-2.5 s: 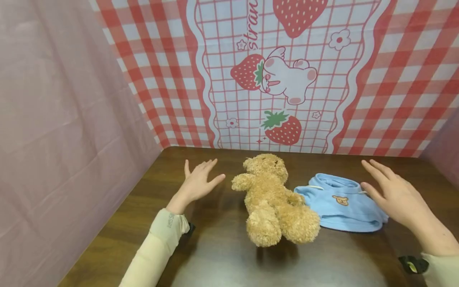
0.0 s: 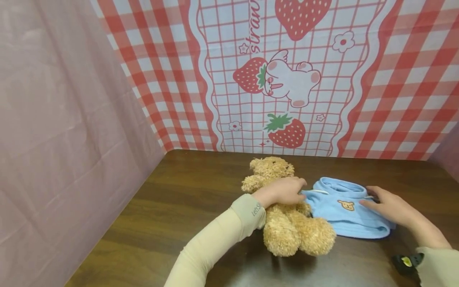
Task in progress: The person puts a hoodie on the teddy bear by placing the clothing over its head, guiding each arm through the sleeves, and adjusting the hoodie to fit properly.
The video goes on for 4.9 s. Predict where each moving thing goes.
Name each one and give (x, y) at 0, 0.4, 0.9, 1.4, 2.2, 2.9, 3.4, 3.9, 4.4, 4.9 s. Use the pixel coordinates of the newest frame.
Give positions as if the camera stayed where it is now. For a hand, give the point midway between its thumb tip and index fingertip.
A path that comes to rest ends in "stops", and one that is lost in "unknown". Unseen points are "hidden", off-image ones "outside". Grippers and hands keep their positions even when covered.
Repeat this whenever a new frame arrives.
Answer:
tan plush teddy bear: (284, 210) (284, 210) (284, 210) (284, 210) (284, 210) (284, 210) (284, 210) (267, 203) (282, 213) (284, 217)
light blue toy hoodie: (346, 209) (345, 209) (344, 210) (341, 201) (325, 184) (290, 171) (277, 175) (271, 175) (285, 183) (285, 186)
left hand: (310, 190) (313, 196) (308, 202) (306, 190) (295, 166) (265, 150) (254, 160) (255, 169) (270, 176) (266, 173)
right hand: (365, 195) (364, 196) (358, 192) (361, 188) (349, 171) (317, 158) (301, 169) (287, 176) (303, 183) (308, 181)

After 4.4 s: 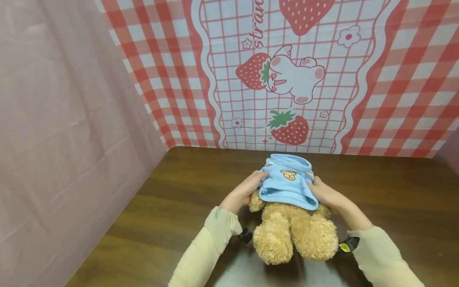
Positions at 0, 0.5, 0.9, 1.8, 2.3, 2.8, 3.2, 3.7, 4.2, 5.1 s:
tan plush teddy bear: (286, 210) (288, 215) (289, 212) (289, 212) (289, 212) (289, 212) (289, 212) (296, 213) (291, 211) (286, 213)
light blue toy hoodie: (288, 181) (288, 183) (290, 184) (288, 178) (292, 168) (295, 159) (292, 138) (290, 160) stops
left hand: (273, 173) (269, 170) (274, 177) (273, 164) (274, 150) (282, 143) (283, 145) (285, 166) (291, 169) (287, 171)
right hand: (307, 180) (311, 178) (310, 172) (301, 181) (309, 158) (316, 142) (319, 138) (308, 165) (299, 165) (315, 167)

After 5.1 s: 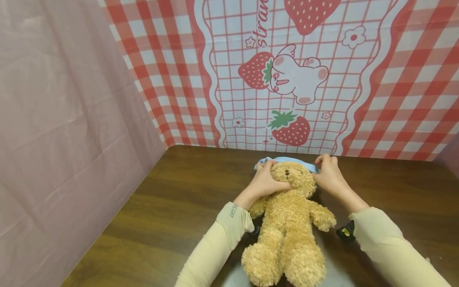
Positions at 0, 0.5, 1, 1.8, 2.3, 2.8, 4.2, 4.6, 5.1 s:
tan plush teddy bear: (288, 215) (289, 216) (290, 216) (293, 218) (293, 218) (294, 218) (302, 221) stops
light blue toy hoodie: (288, 161) (282, 161) (259, 167) (297, 165) (295, 165) (296, 166) (291, 170) (289, 173) (289, 174)
left hand: (289, 172) (290, 174) (290, 174) (288, 175) (287, 176) (288, 177) (279, 181) (277, 187) (277, 187)
right hand: (317, 169) (313, 175) (315, 177) (303, 179) (300, 179) (301, 183) (309, 187) (310, 188) (308, 193)

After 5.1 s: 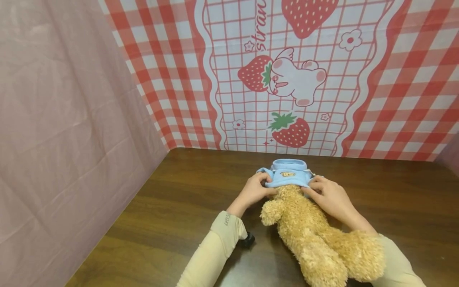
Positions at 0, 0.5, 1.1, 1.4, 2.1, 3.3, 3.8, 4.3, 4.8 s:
tan plush teddy bear: (302, 223) (303, 223) (307, 227) (303, 223) (314, 217) (294, 210) (300, 214) (301, 220) (300, 221)
light blue toy hoodie: (288, 175) (291, 175) (293, 177) (293, 172) (300, 170) (291, 167) (296, 167) (300, 181) (298, 182)
left hand: (277, 188) (277, 183) (280, 186) (276, 184) (282, 192) (286, 183) (290, 182) (285, 187) (281, 193)
right hand: (308, 193) (310, 195) (312, 190) (311, 188) (323, 179) (315, 193) (310, 182) (304, 200) (309, 184)

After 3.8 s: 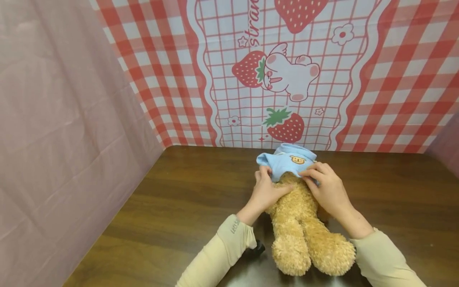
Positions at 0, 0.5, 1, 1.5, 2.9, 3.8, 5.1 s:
tan plush teddy bear: (296, 208) (296, 214) (296, 214) (294, 212) (294, 213) (291, 216) (284, 220)
light blue toy hoodie: (291, 162) (295, 176) (293, 176) (293, 178) (290, 180) (294, 182) (296, 188)
left hand: (285, 177) (281, 182) (277, 188) (275, 176) (275, 189) (278, 185) (272, 185)
right hand: (305, 177) (299, 194) (304, 178) (295, 161) (305, 185) (304, 166) (297, 163)

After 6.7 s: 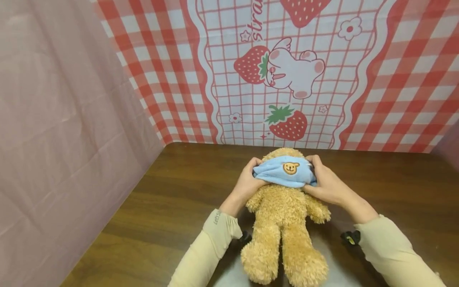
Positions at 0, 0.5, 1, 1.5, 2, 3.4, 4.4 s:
tan plush teddy bear: (282, 207) (283, 208) (284, 206) (291, 213) (291, 213) (284, 213) (285, 211)
light blue toy hoodie: (285, 171) (287, 173) (286, 172) (284, 177) stops
left hand: (272, 173) (277, 157) (292, 152) (296, 158) (286, 151) (290, 158) (284, 157)
right hand: (306, 171) (306, 169) (308, 167) (312, 173) (306, 169) (304, 174) (300, 181)

